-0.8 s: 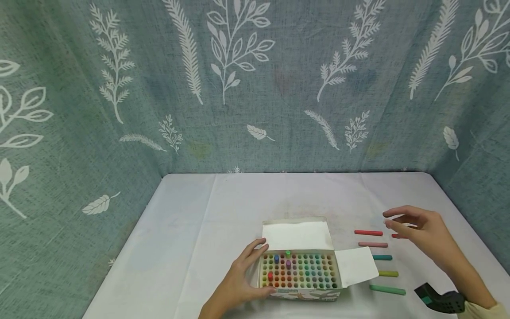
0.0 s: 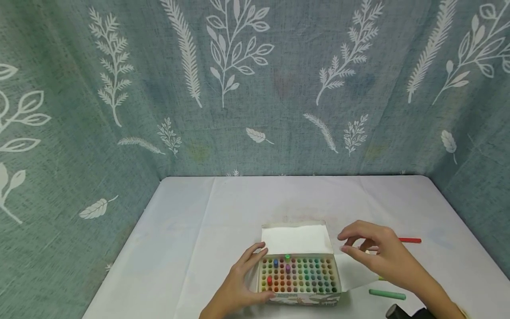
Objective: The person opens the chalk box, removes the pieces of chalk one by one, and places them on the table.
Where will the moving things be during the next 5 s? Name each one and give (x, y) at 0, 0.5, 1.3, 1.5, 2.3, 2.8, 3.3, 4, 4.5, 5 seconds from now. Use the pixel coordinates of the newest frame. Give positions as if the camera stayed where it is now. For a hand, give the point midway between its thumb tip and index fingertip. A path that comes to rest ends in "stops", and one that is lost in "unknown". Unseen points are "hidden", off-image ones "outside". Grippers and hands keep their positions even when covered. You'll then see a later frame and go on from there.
purple chalk stick: (288, 269) (288, 269) (288, 269) (288, 269) (288, 269) (289, 265) (294, 263) (316, 251) (336, 246) (361, 241)
right hand: (330, 244) (303, 258) (279, 269) (274, 269) (273, 269) (273, 266) (284, 257) (313, 244) (338, 238) (365, 232)

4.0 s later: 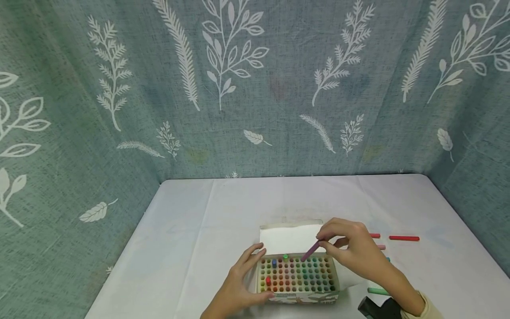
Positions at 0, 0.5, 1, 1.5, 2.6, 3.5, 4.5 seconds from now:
purple chalk stick: (312, 250) (332, 245) (356, 239) (373, 234) (402, 240) (410, 247) (409, 249)
right hand: (309, 243) (333, 236) (360, 231) (380, 227) (404, 232) (412, 244) (417, 243)

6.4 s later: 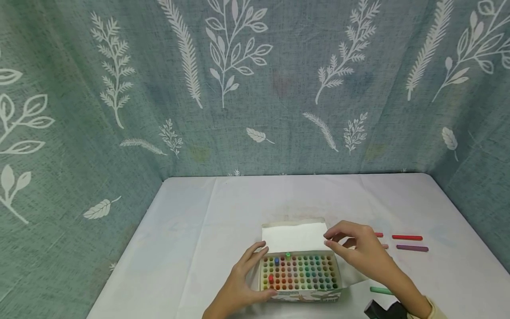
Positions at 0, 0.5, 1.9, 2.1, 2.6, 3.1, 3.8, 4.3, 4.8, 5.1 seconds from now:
bright green chalk stick: (288, 256) (288, 256) (290, 254) (291, 252) (293, 251) (295, 246) (313, 232) (340, 230) (368, 233) (380, 234)
right hand: (314, 241) (292, 253) (276, 251) (276, 251) (280, 250) (289, 241) (315, 228) (346, 224) (373, 229) (385, 231)

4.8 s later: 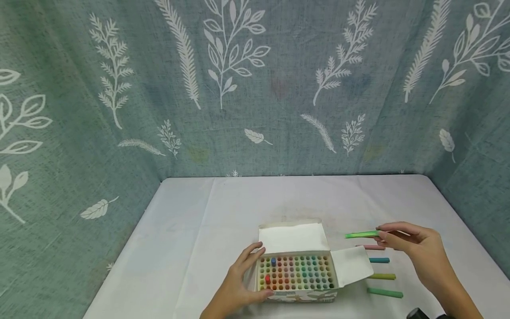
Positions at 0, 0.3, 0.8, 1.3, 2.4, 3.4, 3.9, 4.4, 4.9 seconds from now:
bright green chalk stick: (363, 234) (377, 236) (395, 241) (405, 249) (414, 261) stops
right hand: (369, 230) (381, 232) (399, 235) (411, 243) (420, 260) (412, 243) (372, 233) (332, 241) (305, 249)

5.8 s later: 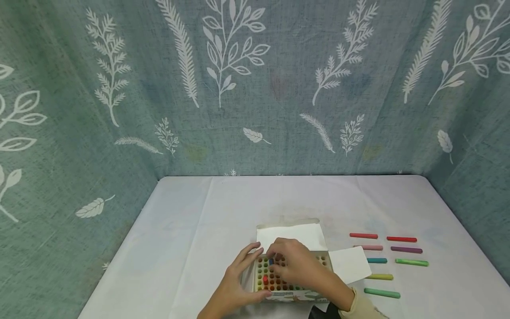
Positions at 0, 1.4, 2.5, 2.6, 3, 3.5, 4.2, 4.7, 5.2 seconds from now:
dark blue chalk stick: (272, 261) (271, 257) (283, 253) (287, 250) (307, 245) (334, 241) (368, 244) (385, 251) (405, 259)
right hand: (258, 263) (260, 258) (280, 246) (284, 244) (308, 240) (338, 235) (374, 239) (392, 245) (408, 251)

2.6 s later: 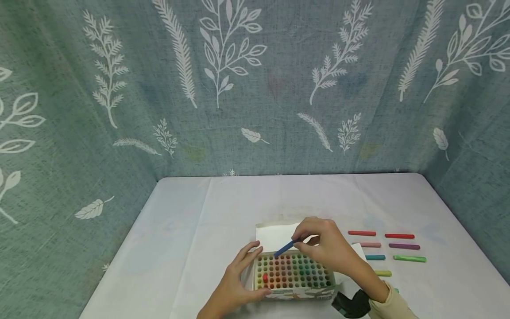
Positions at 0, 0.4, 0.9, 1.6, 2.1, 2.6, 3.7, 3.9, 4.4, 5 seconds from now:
dark blue chalk stick: (286, 247) (305, 242) (332, 237) (365, 239) (382, 247) (401, 254) (417, 272) (417, 272) stops
right hand: (283, 242) (306, 237) (336, 232) (372, 236) (390, 241) (406, 248) (420, 268) (423, 268) (420, 259) (389, 242)

